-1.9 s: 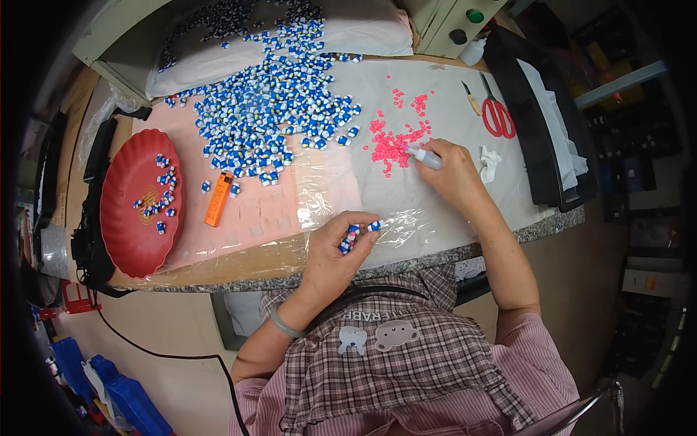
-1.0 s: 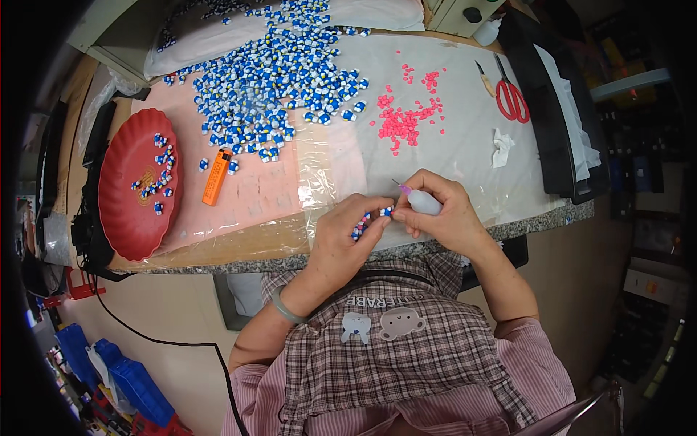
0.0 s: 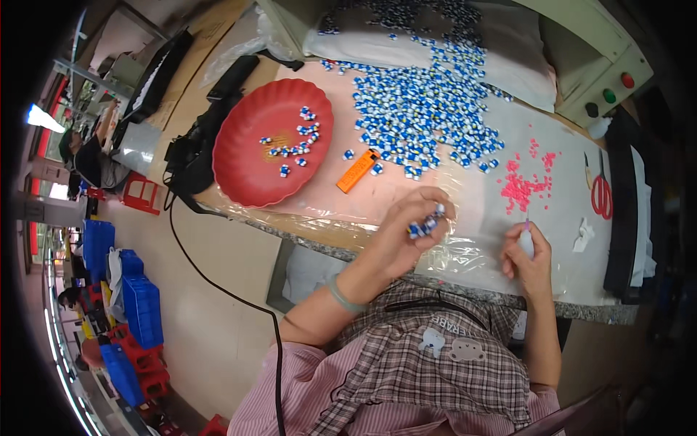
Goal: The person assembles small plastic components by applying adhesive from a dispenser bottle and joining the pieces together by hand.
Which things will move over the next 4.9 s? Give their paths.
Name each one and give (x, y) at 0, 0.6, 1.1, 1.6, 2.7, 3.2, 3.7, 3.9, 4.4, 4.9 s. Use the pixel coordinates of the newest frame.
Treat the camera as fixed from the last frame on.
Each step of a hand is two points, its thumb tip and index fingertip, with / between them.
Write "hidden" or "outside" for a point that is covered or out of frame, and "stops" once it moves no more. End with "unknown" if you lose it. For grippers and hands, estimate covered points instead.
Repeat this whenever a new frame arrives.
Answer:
small glue bottle with purple nozzle: (526, 242) (526, 241) (522, 244) (524, 245) (533, 255) (531, 254) (540, 232) (521, 221) (514, 217) (506, 213)
bunch of blue-and-white plastic pieces: (426, 223) (347, 179) (293, 152) stops
blue-and-white plastic piece: hidden hidden hidden (473, 217) hidden (478, 239) stops
left hand: (430, 199)/(440, 198) (350, 134)/(354, 125) (480, 168)/(492, 161) (468, 210)/(477, 207) unknown
right hand: (506, 243)/(509, 236) (508, 240)/(508, 238) (503, 244)/(505, 243) (522, 244)/(524, 230) (530, 254)/(548, 224) (524, 253)/(547, 222) (523, 232)/(532, 219) (512, 219)/(519, 212) (507, 216)/(508, 205) (503, 217)/(501, 201)

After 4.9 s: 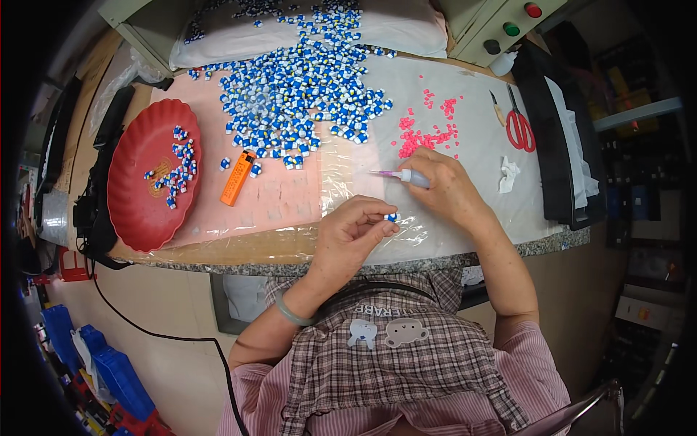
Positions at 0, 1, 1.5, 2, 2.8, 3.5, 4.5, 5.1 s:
small glue bottle with purple nozzle: (415, 178) (427, 212) (423, 211) (440, 200) (445, 201) (457, 210) (471, 204) (475, 165)
blue-and-white plastic piece: (391, 218) (393, 220) (392, 225) (377, 218) (353, 207) (365, 226) stops
blue-and-white plastic piece: hidden hidden hidden hidden (374, 186) (390, 211) stops
left hand: (389, 226)/(392, 210) (390, 228)/(391, 213) (391, 231)/(392, 217) (360, 154)/(354, 142) (370, 186)/(379, 177) (389, 221)/(392, 202) stops
right hand: (413, 183)/(406, 167) (403, 224)/(411, 216) (399, 225)/(405, 207) (415, 206)/(419, 198) (441, 206)/(442, 191) (456, 209)/(463, 177) (465, 202)/(475, 174) (465, 163)/(471, 157)

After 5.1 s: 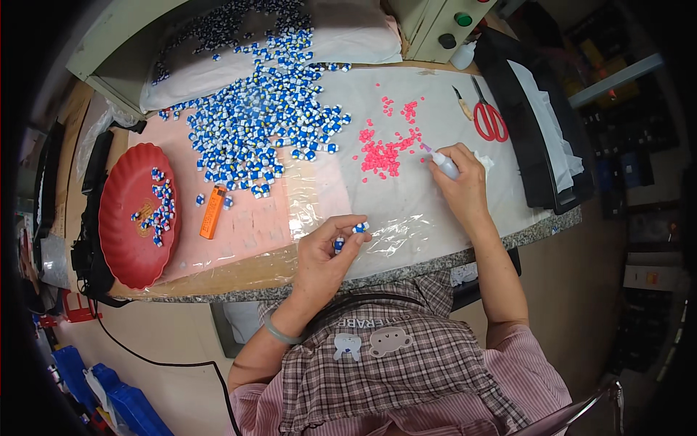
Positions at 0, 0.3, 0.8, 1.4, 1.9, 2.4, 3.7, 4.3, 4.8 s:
small glue bottle with purple nozzle: (444, 165) (435, 163) (438, 162) (399, 218) (398, 223) (411, 213) (430, 221) (423, 225) (441, 196)
blue-and-white plastic piece: (360, 228) (361, 227) (361, 227) (364, 230) (363, 233) hidden (346, 239) stops
left hand: (361, 235)/(362, 218) (361, 235)/(362, 218) (360, 236)/(363, 218) (365, 239)/(361, 220) (363, 237)/(362, 220) (333, 170)/(329, 155) (362, 239)/(363, 221) stops
right hand: (434, 165)/(439, 158) (429, 163)/(430, 154) (419, 168)/(421, 167) (374, 227)/(375, 226) (370, 228)/(373, 227) (387, 216)/(388, 212) (426, 221)/(433, 184) (416, 227)/(428, 188) (426, 203)/(434, 178)

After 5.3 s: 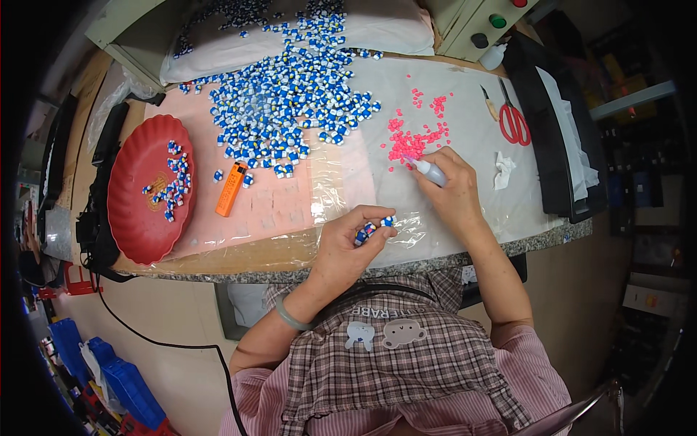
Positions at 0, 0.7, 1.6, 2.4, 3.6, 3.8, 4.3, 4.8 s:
small glue bottle with purple nozzle: (431, 172) (445, 180) (428, 219) (436, 208) (456, 204) (453, 208) (448, 214) (445, 215)
blue-and-white plastic piece: (360, 237) (361, 236) hidden hidden (347, 225) (348, 230) (350, 233) (344, 234)
left hand: (385, 231)/(389, 213) (385, 231)/(390, 215) (391, 235)/(398, 218) (334, 165)/(343, 169) (378, 215)/(381, 199) (381, 218)/(381, 202) (380, 222)/(381, 205) unknown
right hand: (420, 172)/(425, 163) (418, 183)/(420, 184) (404, 228)/(406, 210) (411, 216)/(412, 200) (441, 209)/(451, 184) (437, 213)/(451, 179) (443, 214)/(455, 175) (437, 216)/(451, 176)

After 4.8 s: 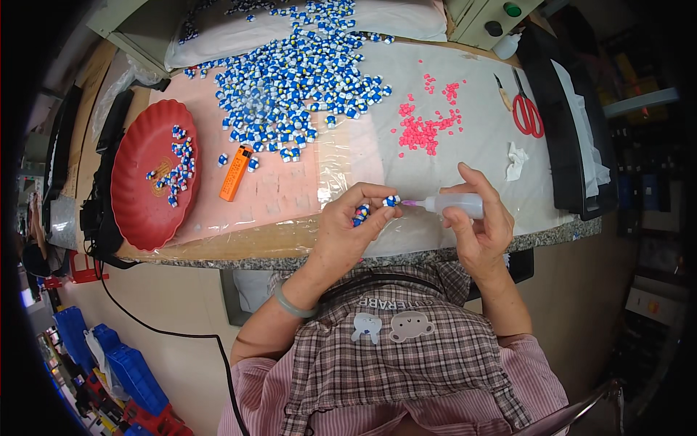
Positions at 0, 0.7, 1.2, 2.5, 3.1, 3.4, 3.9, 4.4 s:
small glue bottle with purple nozzle: (455, 205) (447, 170) (422, 156) (433, 163) (434, 171) (425, 167) (415, 169) (425, 177)
right hand: (448, 205)/(462, 164) (427, 172)/(432, 156) (422, 159)/(419, 146) (425, 171)/(425, 154) (421, 173)/(423, 162) (415, 169)/(419, 157) (413, 174)/(415, 160) (416, 183)/(418, 173)

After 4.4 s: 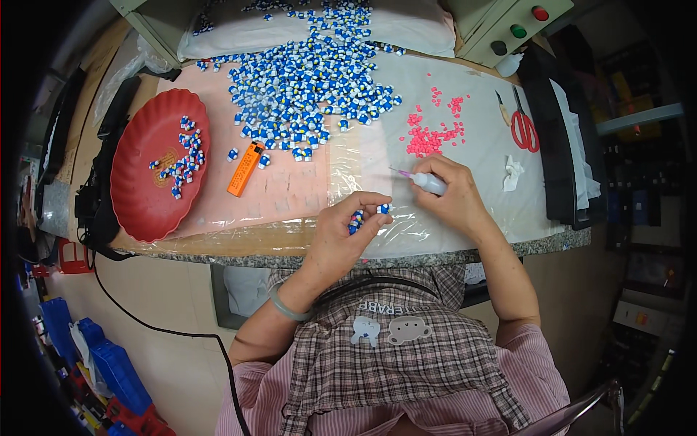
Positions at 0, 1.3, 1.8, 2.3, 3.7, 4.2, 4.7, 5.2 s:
small glue bottle with purple nozzle: (429, 183) (420, 201) (433, 193) (443, 198) (439, 189) (443, 191) (470, 190) (470, 191)
blue-and-white plastic piece: (353, 228) (361, 237) hidden hidden (375, 195) (368, 218) (365, 213) (369, 206)
blue-and-white plastic piece: hidden hidden hidden hidden (403, 189) (394, 195) (397, 205) (401, 195)
left hand: (383, 218)/(386, 201) (386, 223)/(390, 206) (375, 188)/(382, 185) (394, 103)/(392, 98) (407, 197)/(408, 185) (386, 186)/(396, 186) (394, 211)/(399, 197) (399, 201)/(402, 185)
right hand: (421, 189)/(423, 179) (395, 213)/(404, 192) (404, 205)/(412, 188) (419, 203)/(423, 199) (411, 187)/(417, 184) (435, 194)/(440, 175) (460, 191)/(468, 173) (468, 187)/(470, 164)

